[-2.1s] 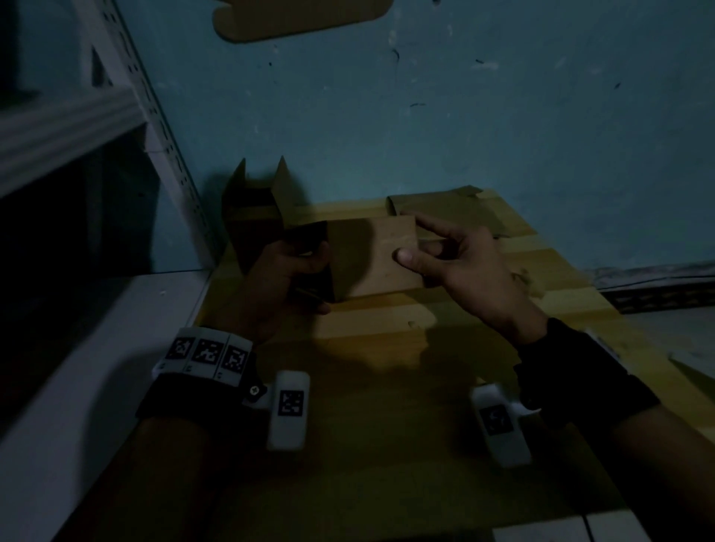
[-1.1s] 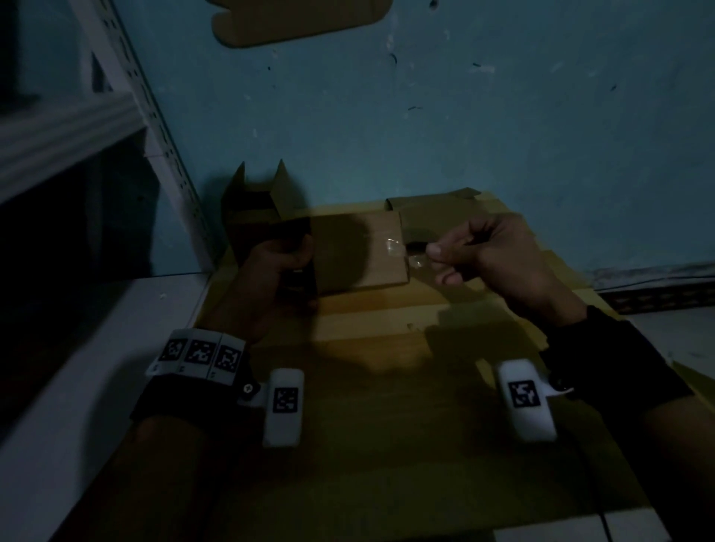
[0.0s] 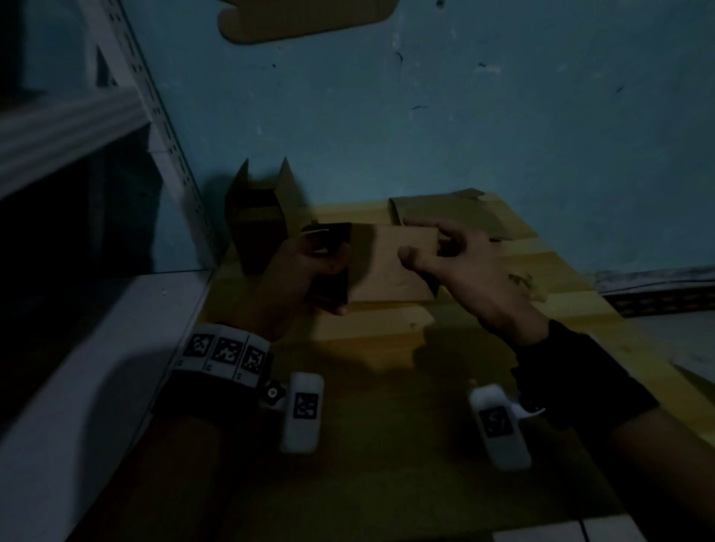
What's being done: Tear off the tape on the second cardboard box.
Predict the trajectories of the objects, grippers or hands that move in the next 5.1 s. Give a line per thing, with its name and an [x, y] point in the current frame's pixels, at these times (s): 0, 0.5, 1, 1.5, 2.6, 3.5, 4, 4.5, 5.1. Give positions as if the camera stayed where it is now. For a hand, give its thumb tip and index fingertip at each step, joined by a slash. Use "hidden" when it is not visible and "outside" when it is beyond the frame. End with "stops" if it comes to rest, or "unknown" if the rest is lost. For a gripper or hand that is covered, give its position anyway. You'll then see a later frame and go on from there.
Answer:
small brown cardboard box: [378, 264] [381, 266] [375, 263] [374, 264] [369, 261] [362, 257] [362, 258] [357, 254] [355, 251]
left hand: [350, 249]/[354, 247] [353, 252]/[358, 248] [344, 252]/[351, 255] [342, 253]/[349, 253] [338, 246]/[349, 244] [324, 238]/[338, 240] [326, 238]/[341, 240] [320, 234]/[337, 238] [315, 235]/[334, 235]
right hand: [402, 252]/[406, 220] [413, 253]/[408, 224] [413, 235]/[405, 220] [421, 258]/[407, 227] [414, 259]/[407, 222] [417, 236]/[411, 227] [430, 257]/[411, 236] [439, 242]/[426, 240] [415, 260]/[418, 251]

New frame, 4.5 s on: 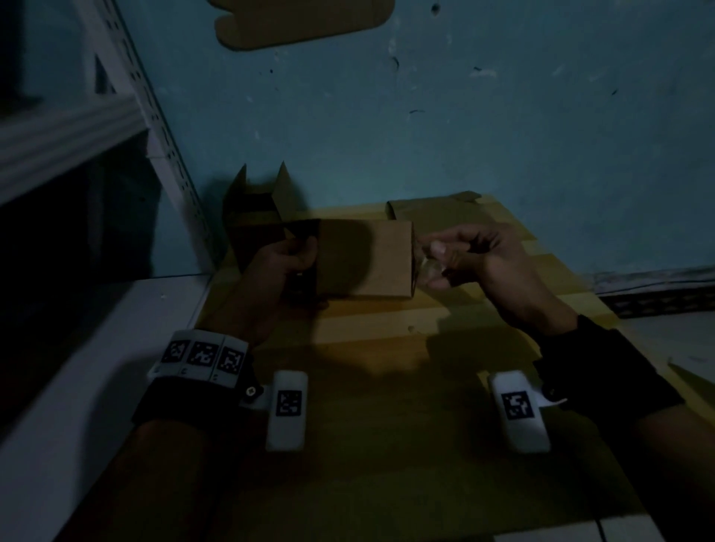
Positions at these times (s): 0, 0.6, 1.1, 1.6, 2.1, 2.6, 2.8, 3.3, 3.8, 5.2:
small brown cardboard box: [354, 258] [352, 255] [352, 258] [342, 258] [337, 248] [348, 227] [353, 230] [354, 263] [357, 255] [353, 261]
strip of clear tape: [428, 267] [414, 259] [413, 262] [405, 259] [399, 243] [393, 233] [392, 235] [408, 256] [404, 260] [386, 276]
left hand: [317, 238]/[334, 242] [312, 239]/[330, 239] [312, 242]/[332, 244] [295, 240]/[316, 242] [289, 239]/[312, 237] [326, 232]/[288, 201] [367, 306]/[312, 190] [329, 280]/[314, 227] [322, 303]/[298, 226] [343, 301]/[327, 223]
right hand: [435, 245]/[422, 244] [411, 264]/[414, 255] [416, 258]/[412, 270] [403, 264]/[407, 280] [423, 243]/[418, 261] [422, 235]/[423, 252] [418, 240]/[421, 252] [432, 245]/[429, 242] [429, 252]/[430, 245] [375, 243]/[385, 267]

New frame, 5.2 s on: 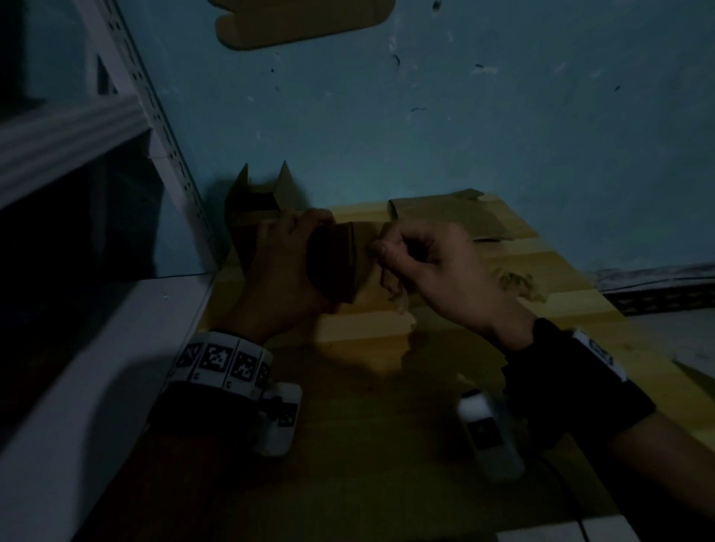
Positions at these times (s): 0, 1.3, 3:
strip of clear tape: [389, 274] [380, 266] [434, 234]
left hand: [346, 299]/[329, 221] [339, 300]/[317, 233] [318, 300]/[301, 237]
right hand: [378, 241]/[388, 265] [369, 284]/[388, 266] [471, 216]/[479, 226]

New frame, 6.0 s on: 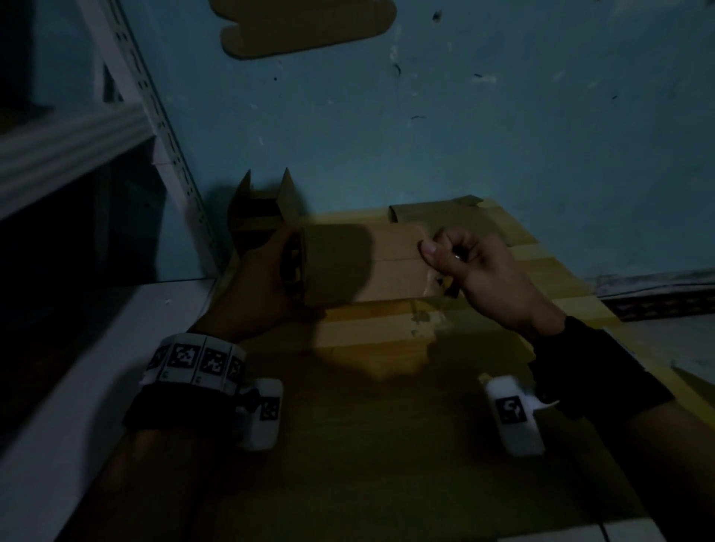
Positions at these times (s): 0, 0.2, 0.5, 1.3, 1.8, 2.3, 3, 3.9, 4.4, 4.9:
small brown cardboard box: [363, 264] [364, 260] [364, 256] [355, 295] [359, 295] [362, 296] stops
strip of clear tape: [430, 285] [431, 286] [426, 298] [422, 229] [417, 236] [422, 231] [424, 237] [416, 237] [420, 239] [413, 240]
right hand: [424, 246]/[445, 274] [428, 241]/[443, 271] [425, 235]/[433, 272] [444, 220]/[434, 240] [404, 269]/[407, 223] [411, 261]/[409, 231] [432, 245]/[415, 231] [427, 234]/[409, 227] [412, 257]/[408, 235] [420, 233]/[408, 229]

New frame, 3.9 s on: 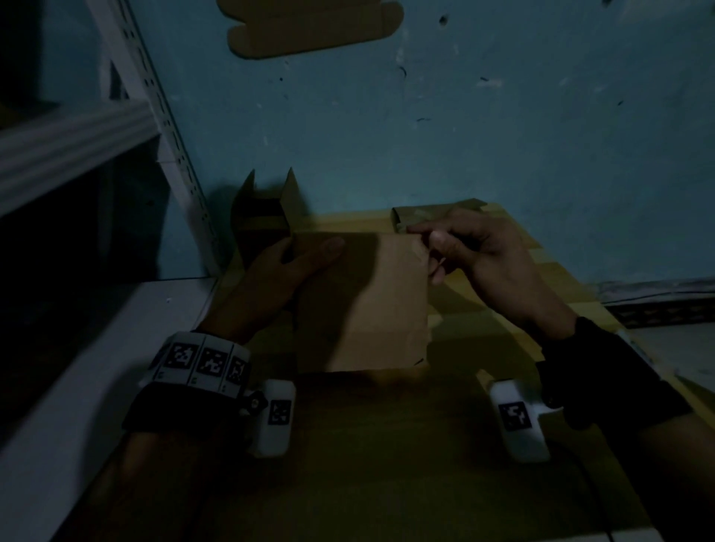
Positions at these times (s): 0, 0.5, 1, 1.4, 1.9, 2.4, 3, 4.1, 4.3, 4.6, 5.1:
strip of clear tape: [419, 239] [423, 240] [416, 241] [418, 243] [418, 243] [421, 252] stops
left hand: [335, 237]/[334, 240] [335, 241]/[338, 244] [330, 241]/[337, 245] [342, 238]/[337, 246] [332, 244]/[340, 250] [332, 237]/[344, 258] [331, 237]/[344, 260] [332, 236]/[344, 250] [334, 235]/[346, 245] [335, 234]/[346, 247] [332, 235]/[340, 250]
right hand: [430, 236]/[412, 228] [415, 259]/[411, 236] [424, 234]/[412, 231] [426, 256]/[409, 231] [430, 258]/[408, 235] [408, 281]/[412, 241] [425, 239]/[410, 243] [435, 229]/[417, 244] [408, 266]/[415, 251] [410, 254]/[412, 249] [439, 224]/[414, 246]

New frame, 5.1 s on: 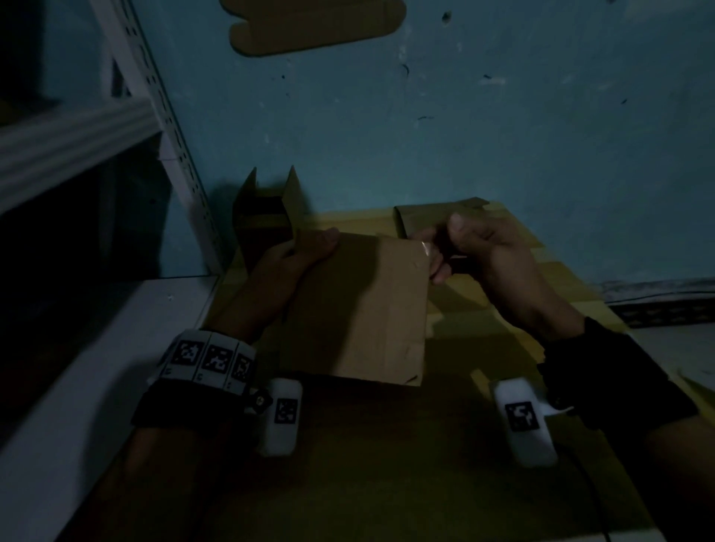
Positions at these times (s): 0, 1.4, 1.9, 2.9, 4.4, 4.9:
small brown cardboard box: [357, 307] [349, 314] [352, 307] [368, 283] [347, 270] [348, 270]
strip of clear tape: [427, 250] [421, 253] [432, 242] [420, 210] [398, 198] [401, 197]
left hand: [335, 233]/[342, 247] [328, 230]/[341, 258] [319, 230]/[341, 254] [337, 228]/[324, 213] [369, 282]/[300, 188] [373, 286]/[299, 186]
right hand: [442, 222]/[417, 244] [416, 240]/[431, 259] [435, 220]/[442, 255] [438, 213]/[444, 229] [463, 236]/[467, 234] [488, 220]/[484, 249]

